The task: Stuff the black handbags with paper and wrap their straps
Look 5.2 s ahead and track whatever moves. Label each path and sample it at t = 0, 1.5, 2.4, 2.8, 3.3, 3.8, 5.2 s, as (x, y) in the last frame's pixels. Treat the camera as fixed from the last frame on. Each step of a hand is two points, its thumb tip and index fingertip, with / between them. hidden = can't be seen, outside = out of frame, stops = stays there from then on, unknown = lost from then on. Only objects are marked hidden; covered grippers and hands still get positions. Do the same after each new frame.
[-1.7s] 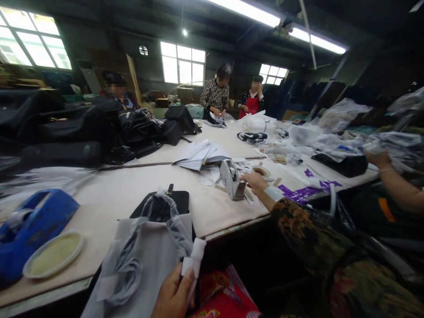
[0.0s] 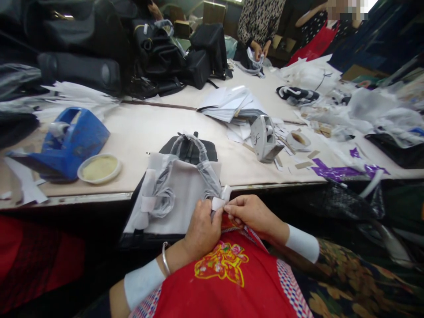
black handbag with wrapped straps: (176, 193) (174, 189) (187, 196) (208, 194) (223, 192) stops
left hand: (217, 209)/(216, 213) (224, 204)/(224, 205) (129, 199)/(130, 196) (168, 205)/(161, 201) (192, 203)/(185, 197) (205, 171)/(205, 161) (189, 199)/(179, 184)
right hand: (222, 209)/(228, 215) (226, 192)/(216, 196) (223, 198)/(218, 198) (240, 174)/(235, 184) (253, 177)/(251, 177) (236, 171)/(234, 157) (270, 200)/(257, 205)

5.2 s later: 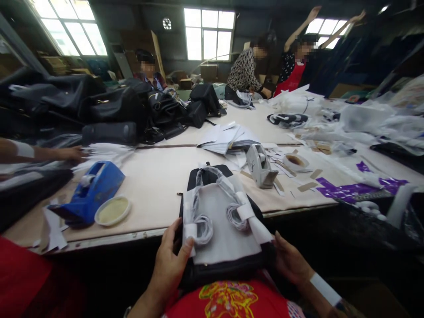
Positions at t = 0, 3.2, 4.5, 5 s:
black handbag with wrapped straps: (222, 225) (191, 159) (234, 172) (227, 168)
left hand: (189, 236)/(181, 220) (146, 204)/(146, 212) (218, 188)/(209, 200) (207, 178)/(202, 184)
right hand: (272, 231)/(260, 238) (192, 159)/(189, 159) (255, 162)/(248, 169) (249, 168)/(249, 170)

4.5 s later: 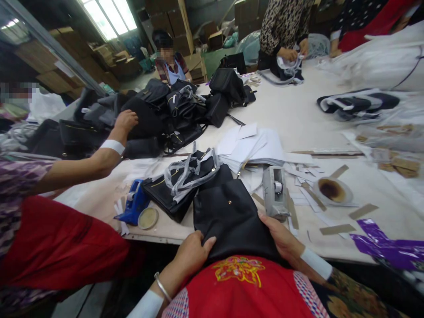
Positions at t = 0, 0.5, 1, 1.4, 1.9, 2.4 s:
black handbag with wrapped straps: (232, 219) (229, 208) stops
left hand: (212, 236)/(205, 244) (206, 221)/(203, 222) (204, 229)/(200, 220) (202, 204)/(196, 205) (215, 199)/(202, 195) (211, 208)/(200, 200)
right hand: (256, 214)/(249, 216) (251, 214)/(253, 210) (246, 200)/(247, 201) (242, 202)/(246, 203) (240, 206)/(247, 210) (244, 192)/(243, 197)

